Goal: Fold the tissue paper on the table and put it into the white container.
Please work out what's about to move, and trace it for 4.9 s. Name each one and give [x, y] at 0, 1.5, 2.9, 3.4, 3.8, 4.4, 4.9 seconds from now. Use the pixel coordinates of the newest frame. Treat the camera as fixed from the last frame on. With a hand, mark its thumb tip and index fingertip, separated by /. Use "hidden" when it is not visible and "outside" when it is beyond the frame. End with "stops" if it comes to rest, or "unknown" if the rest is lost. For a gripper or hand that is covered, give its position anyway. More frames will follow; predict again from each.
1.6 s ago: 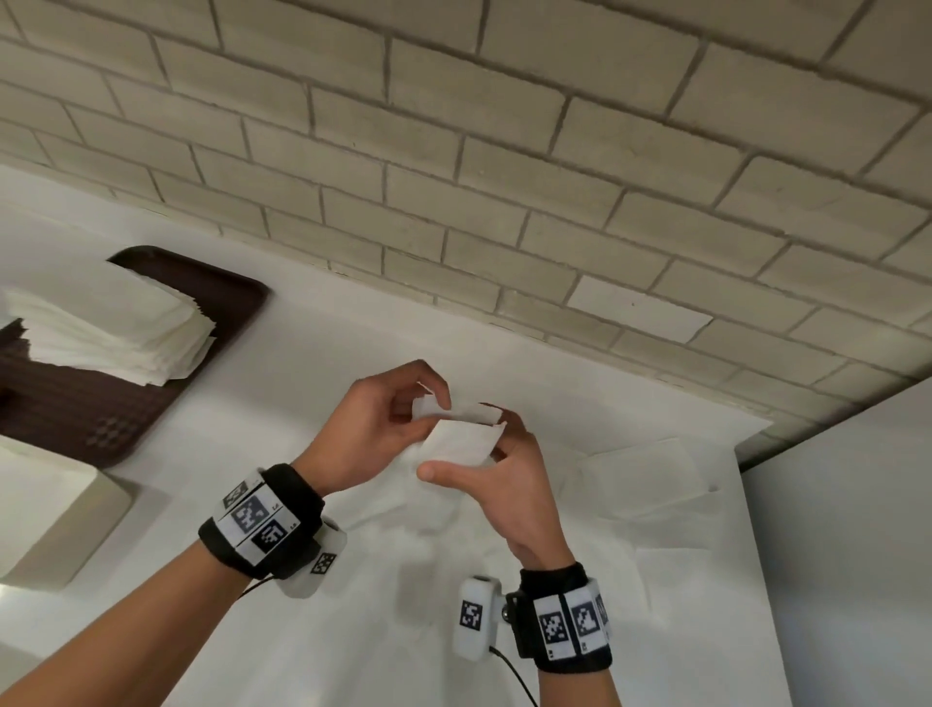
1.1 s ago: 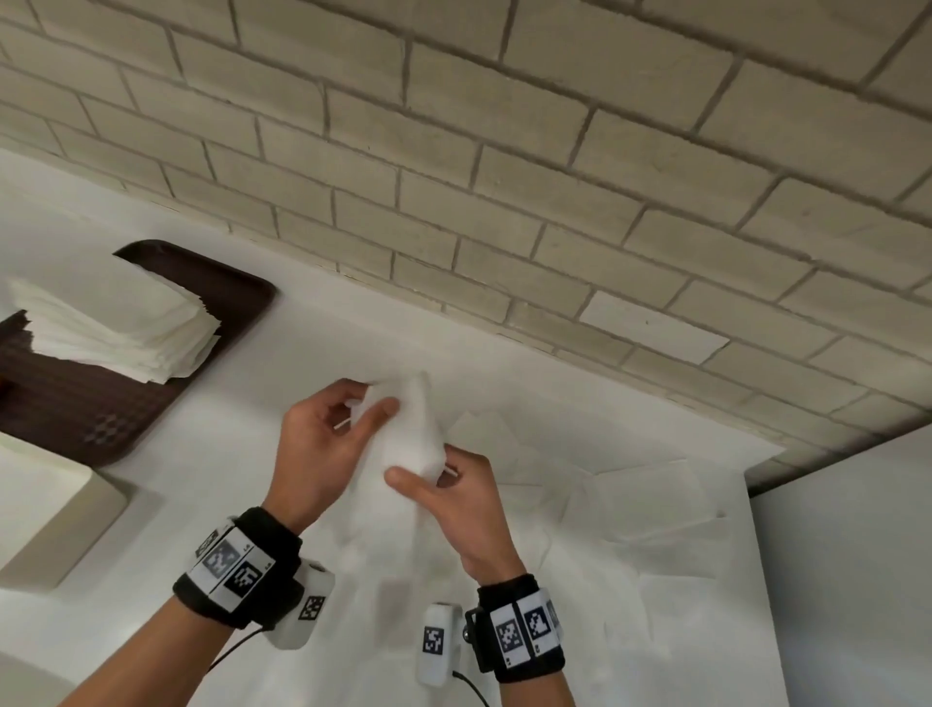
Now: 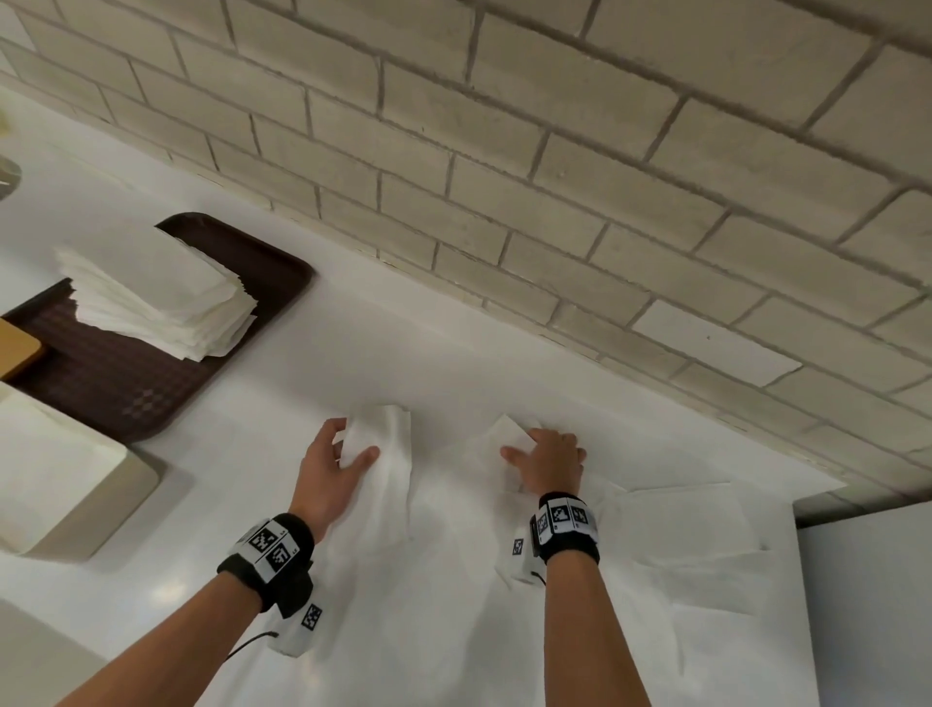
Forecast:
white tissue paper: [374, 474] outside [39, 478] outside stops
white tissue paper: [498, 449] outside hidden hidden hidden hidden hidden
white tissue paper: hidden hidden hidden hidden [427, 603] [353, 572] [323, 587]
white tissue paper: hidden hidden hidden hidden [517, 628] [459, 626] [431, 627]
left hand: [375, 448]/[360, 428] outside [14, 457]/outside [413, 640]/[373, 572] [423, 606]/[395, 559] [384, 536]/[367, 484] [351, 554]/[310, 530]
right hand: [505, 450]/[528, 436] outside/[8, 359] outside/[58, 528] [472, 670]/[529, 611] [515, 646]/[531, 640] [471, 591]/[466, 575] [438, 581]/[453, 565]

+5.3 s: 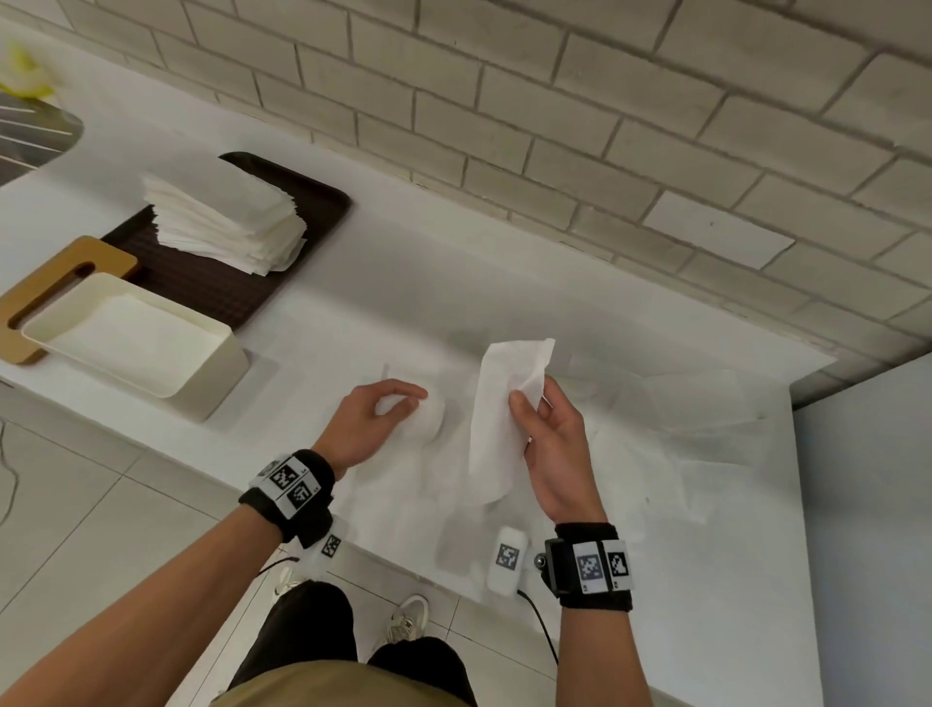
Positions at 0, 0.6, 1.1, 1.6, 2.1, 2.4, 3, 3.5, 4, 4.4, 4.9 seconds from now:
white tissue paper: [412, 420] [408, 458] [394, 405] [353, 376] outside outside outside outside outside outside outside
white tissue paper: [504, 415] [422, 433] hidden hidden hidden hidden hidden hidden hidden hidden hidden
white tissue paper: hidden hidden [470, 434] [465, 411] [102, 292] [34, 264] outside [105, 323] [122, 334] hidden hidden
left hand: [416, 400]/[428, 401] [406, 403]/[424, 421] [381, 388]/[385, 413] [364, 365]/[365, 379] outside outside outside outside [9, 190]/[20, 127] [65, 253]/[96, 194] [92, 318]/[108, 267]
right hand: [516, 399]/[510, 383] [419, 433]/[415, 411] [470, 412]/[485, 389] [463, 422]/[468, 401] [152, 266]/[119, 254] [124, 282]/[110, 271] outside [157, 313]/[173, 329] [161, 308]/[174, 334] [53, 233]/[109, 179] [178, 339]/[186, 311]

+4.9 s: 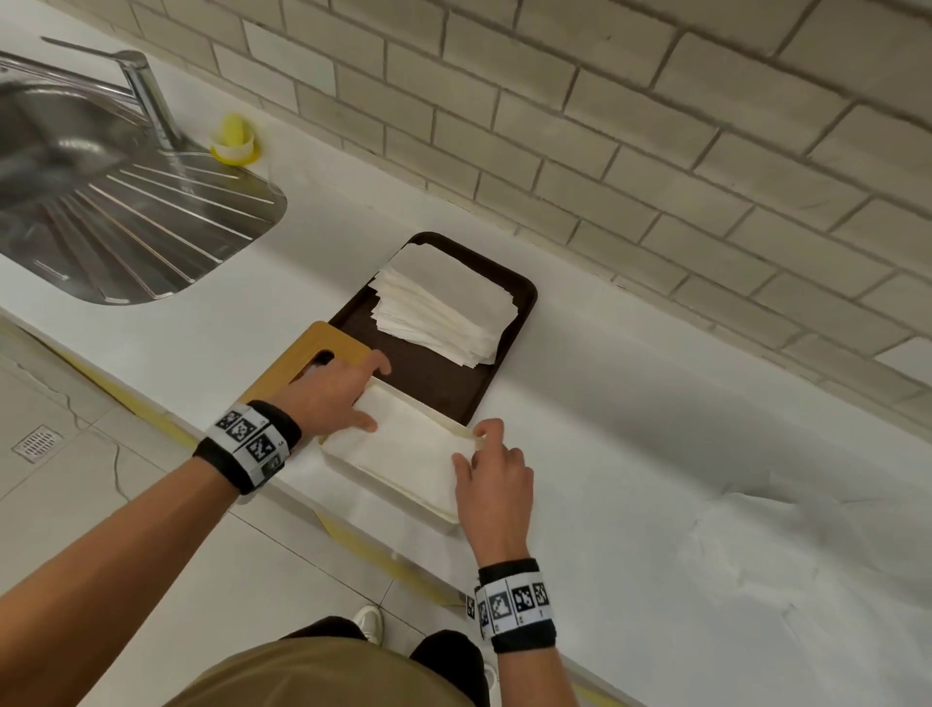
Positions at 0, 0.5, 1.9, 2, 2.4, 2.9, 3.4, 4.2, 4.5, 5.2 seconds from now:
white tissue paper: [405, 445] [405, 446] [427, 455] stops
white tissue paper: hidden hidden [762, 547] [770, 547] [796, 517] [661, 503] [644, 499] [656, 577] [677, 572] [603, 536]
white tissue paper: hidden hidden [869, 575] [859, 572] outside outside outside outside outside hidden
left hand: [376, 429]/[386, 377] [370, 445]/[389, 433] [670, 510]/[657, 503] [656, 498]/[651, 508] [782, 537]/[751, 518] [649, 479]/[638, 478] [639, 484]/[620, 468] [630, 507]/[656, 530] [673, 519]/[649, 540] [605, 512]/[589, 506]
right hand: [455, 458]/[474, 435] [439, 468]/[428, 462] [770, 552]/[775, 545] [778, 544]/[780, 543] [815, 529]/[807, 517] [716, 560]/[735, 526] [698, 576]/[693, 536] [731, 564]/[741, 548] [693, 581]/[693, 568] [662, 537]/[671, 483]

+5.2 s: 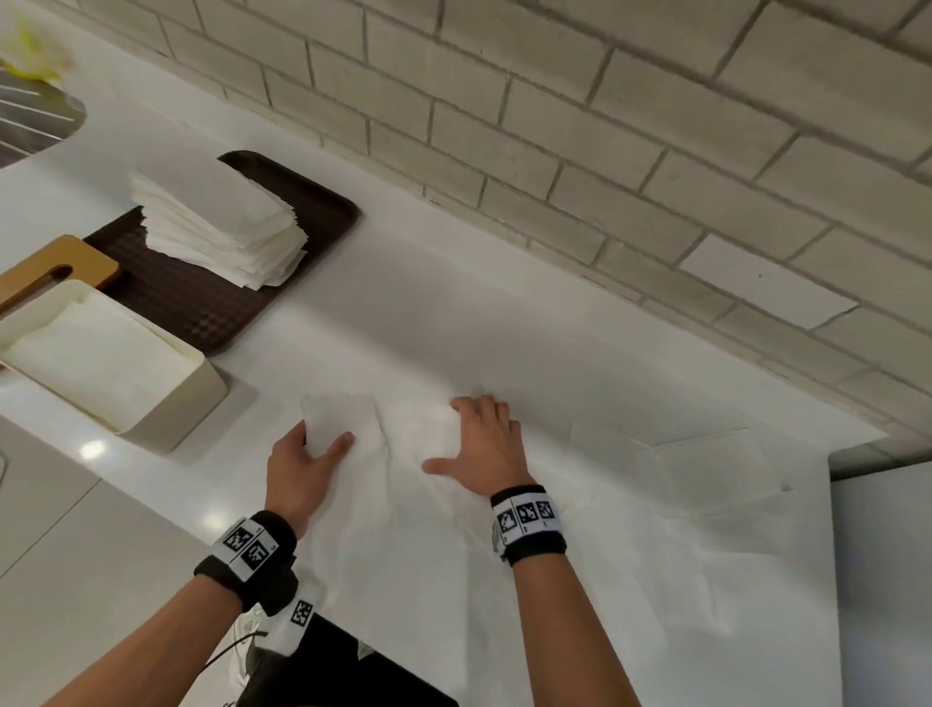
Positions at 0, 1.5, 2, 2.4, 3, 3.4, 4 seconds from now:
white tissue paper: [347, 459] [350, 411] [350, 418] [345, 390] [375, 414] [342, 432] [354, 441]
left hand: [349, 433]/[337, 428] [305, 357]/[324, 391] [314, 364]/[317, 404] [293, 359]/[325, 378] [352, 376]/[340, 386] [328, 388]/[309, 381] [342, 425]/[307, 375]
right hand: [423, 462]/[454, 407] [375, 373]/[384, 359] [378, 372]/[378, 372] [390, 386]/[382, 382] [389, 346]/[396, 329] [365, 454]/[371, 444] [343, 468]/[377, 457]

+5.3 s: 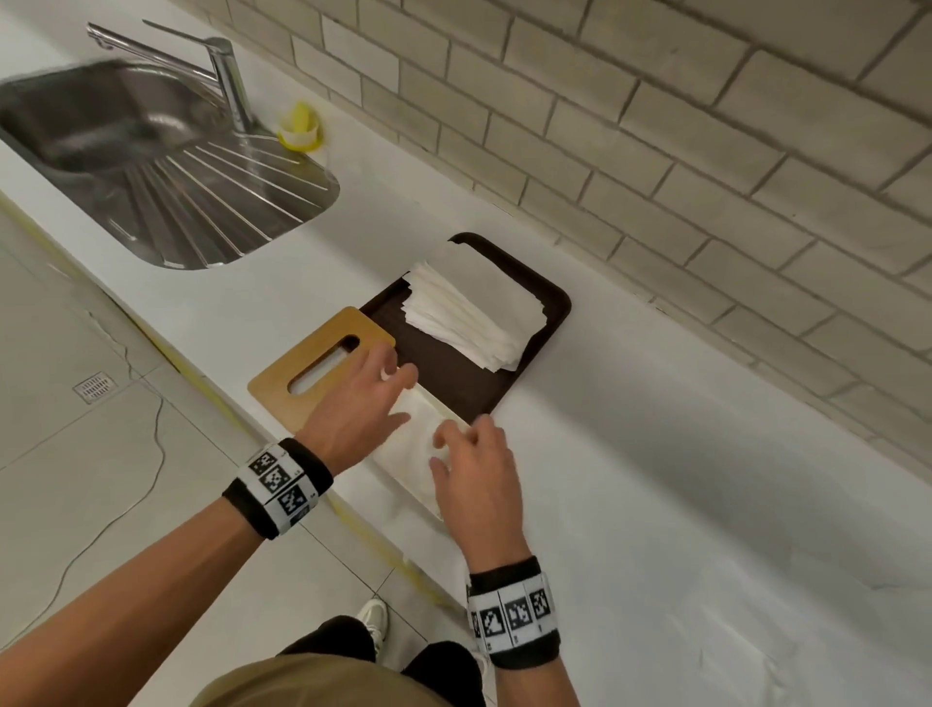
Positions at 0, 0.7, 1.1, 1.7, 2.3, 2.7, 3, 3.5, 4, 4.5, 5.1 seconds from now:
white tissue paper: [415, 445] [392, 429] stops
white tissue paper: hidden hidden [747, 626] [833, 609] [736, 622] [760, 584] [700, 547] [662, 573] [749, 579] [812, 606] [769, 619]
white tissue paper: hidden hidden hidden hidden hidden hidden [727, 603] [719, 593] [813, 611] [875, 620] [831, 555]
left hand: [405, 425]/[402, 386] [578, 500]/[567, 472] [727, 638]/[669, 577] [715, 616]/[703, 602] [714, 556]/[727, 589] [750, 566]/[736, 546] [692, 510]/[669, 494] [652, 555]/[676, 547] [757, 577]/[757, 578] [853, 624]/[828, 609] [776, 544]/[785, 577]
right hand: [431, 461]/[439, 444] [666, 594]/[656, 594] [761, 627]/[790, 596] [832, 597]/[828, 574] [753, 587]/[747, 604] [800, 580]/[782, 596] [726, 605]/[743, 575] [719, 600]/[735, 578] [831, 602]/[829, 616] [903, 620]/[923, 600] [854, 588]/[848, 570]

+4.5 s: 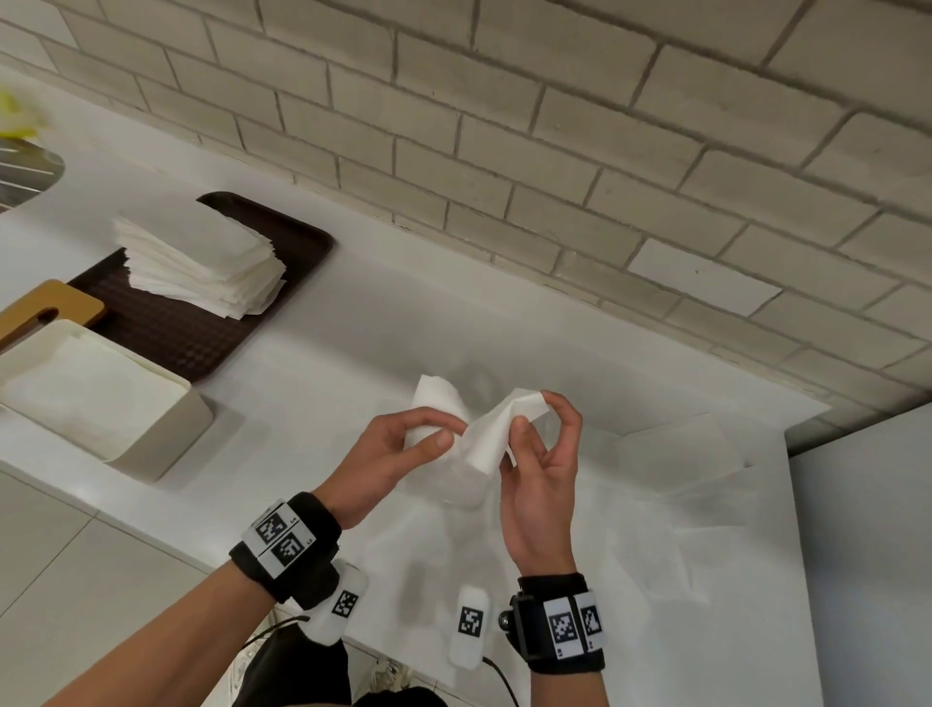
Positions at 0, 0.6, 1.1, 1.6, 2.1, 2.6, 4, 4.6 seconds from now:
white tissue paper: [434, 430] [369, 447] [106, 379] outside outside [19, 367] [147, 410] hidden
white tissue paper: [499, 430] [422, 374] [161, 307] outside outside [11, 366] hidden hidden
white tissue paper: hidden hidden hidden hidden hidden hidden [568, 548] [555, 508]
left hand: [453, 432]/[462, 432] [351, 371]/[398, 409] [119, 322]/[130, 327] outside outside outside [542, 589]/[503, 540] [502, 507]/[496, 457]
right hand: [518, 422]/[536, 400] [444, 398]/[445, 385] [246, 322]/[252, 316] outside outside [77, 381]/[103, 342] [589, 587]/[629, 564] [618, 551]/[633, 549]

